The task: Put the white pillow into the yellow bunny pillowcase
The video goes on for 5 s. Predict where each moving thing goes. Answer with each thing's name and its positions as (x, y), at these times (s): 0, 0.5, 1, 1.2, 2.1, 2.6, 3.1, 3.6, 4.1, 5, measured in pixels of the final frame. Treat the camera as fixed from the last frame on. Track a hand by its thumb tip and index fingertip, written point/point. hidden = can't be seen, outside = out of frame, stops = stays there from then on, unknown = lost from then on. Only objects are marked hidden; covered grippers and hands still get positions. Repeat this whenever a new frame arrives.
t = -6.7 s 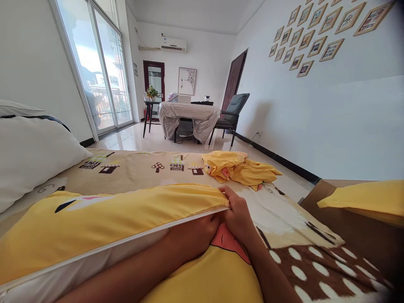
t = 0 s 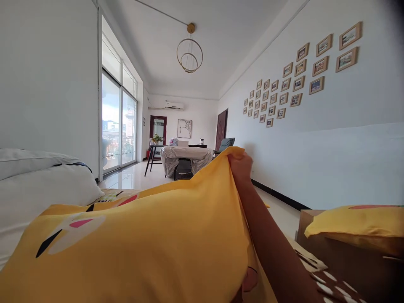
yellow bunny pillowcase: (142, 244) (162, 235) (138, 221) (124, 230) (119, 233) (127, 228) (142, 224) (163, 220) (169, 222) (163, 235)
white pillow: hidden (195, 300) (145, 286) (117, 292) hidden hidden hidden hidden hidden hidden
right hand: (227, 153)/(228, 151) (252, 160)/(247, 156) (240, 159)/(240, 164) (233, 166)/(233, 171) (240, 182)/(237, 184) (237, 190)/(234, 196) (221, 204)/(216, 200) (240, 208)/(233, 201) (244, 208)/(237, 202) (269, 211)/(262, 207)

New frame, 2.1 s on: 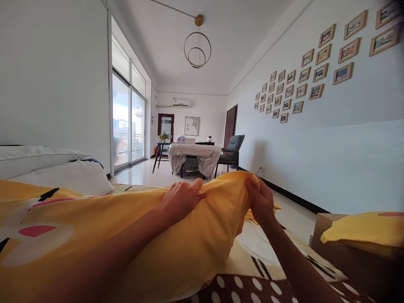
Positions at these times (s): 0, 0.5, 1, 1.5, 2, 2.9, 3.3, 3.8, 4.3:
yellow bunny pillowcase: (123, 227) (130, 223) (145, 220) (166, 217) (171, 220) (165, 232) (164, 235) (157, 239) (152, 240)
left hand: (205, 194)/(196, 193) (211, 195)/(196, 200) (211, 181)/(202, 186) (265, 184)/(246, 193) (281, 200)/(255, 201) (271, 218)/(255, 223) (273, 232)/(256, 233) (256, 232)/(251, 239) (254, 232)/(238, 238)
right hand: (248, 182)/(244, 184) (245, 190)/(241, 196) (227, 204)/(222, 200) (248, 210)/(240, 202) (251, 209)/(244, 203) (280, 214)/(272, 209) (290, 217)/(285, 215) (288, 217)/(284, 216) (284, 215)/(281, 213)

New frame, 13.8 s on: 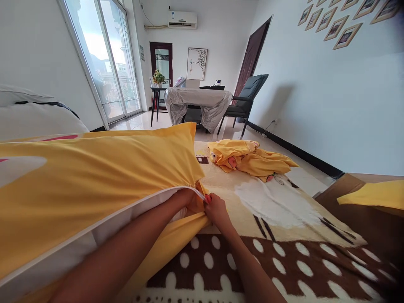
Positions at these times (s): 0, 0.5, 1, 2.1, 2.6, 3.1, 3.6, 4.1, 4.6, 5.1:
yellow bunny pillowcase: (107, 175) (107, 177) (105, 180) (100, 180) (102, 181) (105, 182) (106, 180) (106, 180) (109, 177) (111, 175)
white pillow: hidden hidden hidden (73, 247) (78, 245) (79, 242) (80, 240) (80, 241) (81, 238) (81, 236)
right hand: (208, 203)/(207, 204) (209, 198)/(208, 196) (203, 203)/(205, 205) (205, 197)/(205, 197) (202, 196)/(203, 196) (201, 199)/(204, 204) (202, 197)/(203, 200) (201, 197)/(206, 198) (202, 195)/(204, 193) (204, 198)/(208, 199)

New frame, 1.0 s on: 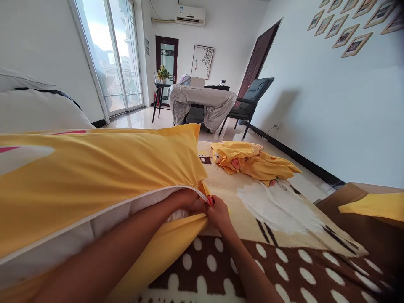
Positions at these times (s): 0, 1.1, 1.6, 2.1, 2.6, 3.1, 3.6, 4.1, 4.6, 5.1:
yellow bunny pillowcase: (107, 174) (102, 174) (105, 175) (107, 177) (109, 175) (108, 175) (113, 172) stops
white pillow: hidden (72, 243) (77, 241) (79, 238) (80, 236) (80, 237) (82, 234) (82, 232) (79, 232) (78, 231)
right hand: (207, 204)/(209, 206) (210, 198)/(209, 198) (206, 197)/(207, 197) (205, 200)/(208, 205) (206, 198)/(207, 201) (205, 198)/(210, 199) (207, 196)/(209, 194) (209, 200)/(212, 200) stops

